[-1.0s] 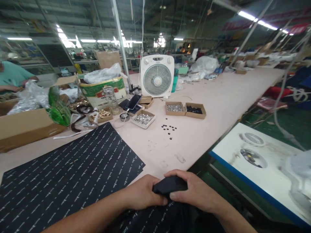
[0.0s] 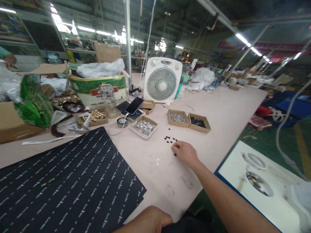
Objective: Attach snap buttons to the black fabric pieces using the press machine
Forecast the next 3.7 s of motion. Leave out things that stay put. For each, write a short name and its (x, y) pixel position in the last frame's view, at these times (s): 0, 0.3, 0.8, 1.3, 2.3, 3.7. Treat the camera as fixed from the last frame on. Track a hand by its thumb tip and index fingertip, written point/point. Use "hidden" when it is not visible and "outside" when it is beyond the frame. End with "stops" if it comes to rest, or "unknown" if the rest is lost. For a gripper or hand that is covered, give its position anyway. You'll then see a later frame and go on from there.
black printed fabric piece: (189, 232) (187, 231) outside outside hidden outside
small black snap ring: (174, 146) (177, 142) outside outside outside hidden
right hand: (174, 148)/(173, 150) (177, 145)/(176, 147) outside outside outside unknown

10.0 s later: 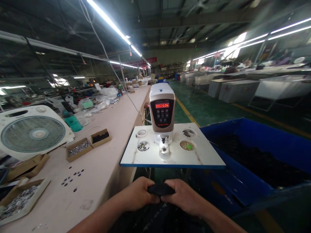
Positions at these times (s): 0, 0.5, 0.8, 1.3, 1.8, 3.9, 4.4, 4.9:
black printed fabric piece: (159, 210) (160, 193) (162, 186) (165, 184) (168, 184) (261, 149) hidden hidden
left hand: (157, 202)/(151, 200) (168, 159)/(167, 161) (166, 150)/(165, 151) (165, 148)/(162, 149) (163, 148)/(160, 148) unknown
right hand: (164, 199)/(167, 198) (166, 154)/(168, 157) (166, 144)/(165, 146) stops

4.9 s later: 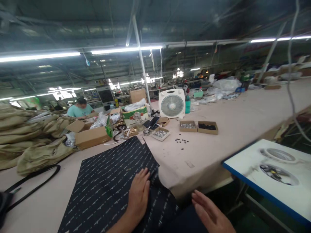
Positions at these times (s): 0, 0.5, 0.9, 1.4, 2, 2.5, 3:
black printed fabric piece: (131, 204) (151, 210) (162, 215) (168, 218) (167, 214) (169, 213) (170, 206)
left hand: (147, 182)/(150, 173) (152, 171)/(149, 150) (160, 170)/(163, 170) (174, 198)/(171, 185) (175, 189)/(173, 193) (179, 201)/(182, 198) (181, 193)/(183, 194)
right hand: (198, 206)/(194, 193) (192, 191)/(188, 188) (212, 206)/(208, 185) (185, 190)/(184, 194) (187, 189)/(187, 195) (190, 189)/(185, 188) (190, 186)/(185, 186)

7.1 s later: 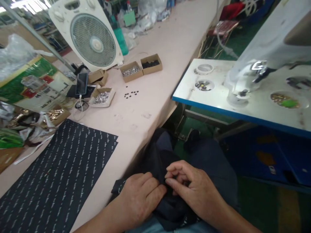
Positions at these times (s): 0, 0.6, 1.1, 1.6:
black printed fabric piece: (163, 191) (169, 194) (170, 194) (169, 183)
small black snap ring: (166, 179) (170, 186) hidden hidden
left hand: (161, 196)/(166, 189) (160, 196)/(167, 194) (154, 194)/(167, 193) (164, 190)/(161, 190)
right hand: (169, 180)/(166, 173) (174, 189)/(168, 180) (183, 204)/(172, 187) (180, 190)/(162, 175)

